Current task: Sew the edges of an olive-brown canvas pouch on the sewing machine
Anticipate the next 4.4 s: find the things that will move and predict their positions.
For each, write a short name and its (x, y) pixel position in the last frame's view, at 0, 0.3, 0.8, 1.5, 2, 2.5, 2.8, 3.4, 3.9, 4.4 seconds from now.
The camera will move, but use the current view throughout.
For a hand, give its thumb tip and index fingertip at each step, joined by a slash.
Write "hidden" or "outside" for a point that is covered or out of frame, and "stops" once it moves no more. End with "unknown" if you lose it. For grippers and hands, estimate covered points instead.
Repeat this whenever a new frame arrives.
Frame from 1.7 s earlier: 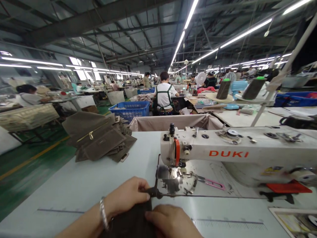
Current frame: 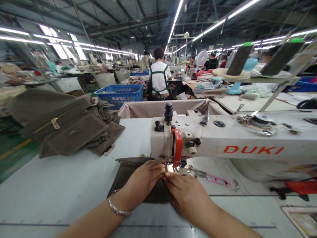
olive-brown canvas pouch: (141, 181) (141, 182) (141, 181) (141, 177) (143, 172) (143, 172) (142, 170) (145, 155) (144, 154) (138, 199)
left hand: (163, 175)/(168, 172) (163, 175)/(169, 174) (159, 195)/(170, 184) (164, 189)/(171, 181) (162, 193)/(169, 190) (164, 195)/(168, 194) (164, 196)/(171, 194) (163, 170)/(166, 171) (163, 167)/(167, 169) (162, 179)/(168, 177)
right hand: (172, 191)/(163, 180) (170, 193)/(162, 182) (186, 176)/(187, 174) (173, 207)/(163, 202) (177, 201)/(169, 198) (180, 199)/(167, 193) (178, 200)/(164, 192) (176, 189)/(167, 175) (176, 189)/(168, 175) (178, 189)/(168, 179)

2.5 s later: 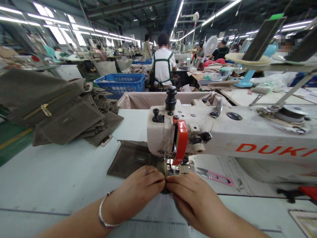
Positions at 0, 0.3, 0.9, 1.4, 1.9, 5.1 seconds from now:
olive-brown canvas pouch: (140, 165) (139, 164) (142, 148) (142, 147) (133, 193) (142, 206)
left hand: (161, 190)/(165, 189) (160, 191)/(168, 189) (161, 164)/(165, 165) (161, 161)/(166, 164) (160, 174)/(166, 172) outside
right hand: (178, 195)/(165, 189) (176, 197)/(161, 188) (174, 184)/(165, 169) (174, 184)/(167, 170) (176, 185)/(166, 174) unknown

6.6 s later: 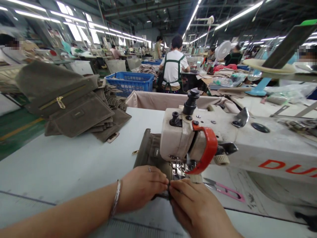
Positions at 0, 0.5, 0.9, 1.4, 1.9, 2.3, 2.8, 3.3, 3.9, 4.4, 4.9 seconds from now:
olive-brown canvas pouch: (154, 160) (155, 147) (155, 146) (139, 187) (141, 183) (144, 182) (143, 179) (145, 167) (149, 153) (149, 154) (146, 156)
left hand: (162, 190)/(171, 192) (164, 167)/(168, 171) (166, 163)/(170, 167) (167, 220)/(172, 202) (165, 209)/(174, 196) (167, 205)/(175, 193) (168, 201)/(177, 192) (170, 192)/(174, 183) (162, 174)/(168, 172) (167, 175)/(170, 176) (169, 172)/(172, 175)
right hand: (176, 197)/(168, 190) (179, 183)/(171, 172) (179, 183)/(172, 174) (183, 192)/(172, 183) (183, 192)/(170, 182) (185, 193)/(174, 190) (184, 194)/(173, 190) (183, 191)/(171, 179) (190, 175)/(190, 179) (185, 180)/(184, 183) (180, 181)/(174, 178)

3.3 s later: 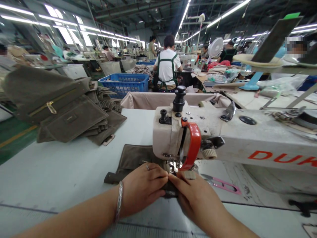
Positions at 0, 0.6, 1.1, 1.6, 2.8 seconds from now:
olive-brown canvas pouch: (141, 168) (145, 153) (145, 154) (142, 156) (142, 153)
left hand: (167, 191)/(171, 182) (159, 174)/(164, 171) (163, 174)/(166, 174) (166, 170)/(169, 173) (165, 168)/(168, 169)
right hand: (180, 188)/(168, 178) (186, 172)/(187, 176) (182, 177)/(181, 181) (177, 179)/(171, 176) (177, 173)/(169, 168)

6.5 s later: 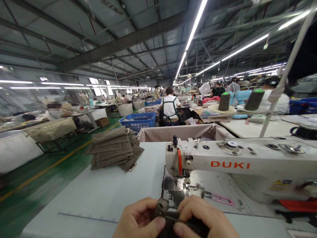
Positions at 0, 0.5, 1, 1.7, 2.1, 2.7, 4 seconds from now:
olive-brown canvas pouch: (171, 223) (153, 227) (140, 229) (157, 191) stops
metal swing-away seam guide: (194, 190) (194, 190) (194, 190) (194, 190) (194, 190) (194, 190) (200, 196)

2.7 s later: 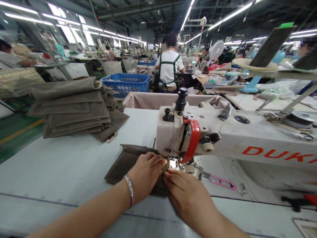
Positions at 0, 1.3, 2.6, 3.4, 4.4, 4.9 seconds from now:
olive-brown canvas pouch: (139, 169) (140, 170) (142, 162) (145, 160) (144, 149) (144, 145)
metal swing-away seam guide: (195, 172) (196, 178) (187, 171) hidden hidden hidden
left hand: (162, 170)/(167, 170) (158, 189)/(171, 178) (166, 175)/(173, 171) (167, 180)/(171, 181) (167, 167)/(169, 168) (166, 159)/(168, 161)
right hand: (171, 187)/(162, 179) (207, 165)/(197, 161) (174, 198)/(165, 195) (182, 195)/(170, 189) (178, 181)/(169, 170) (178, 180)/(170, 169)

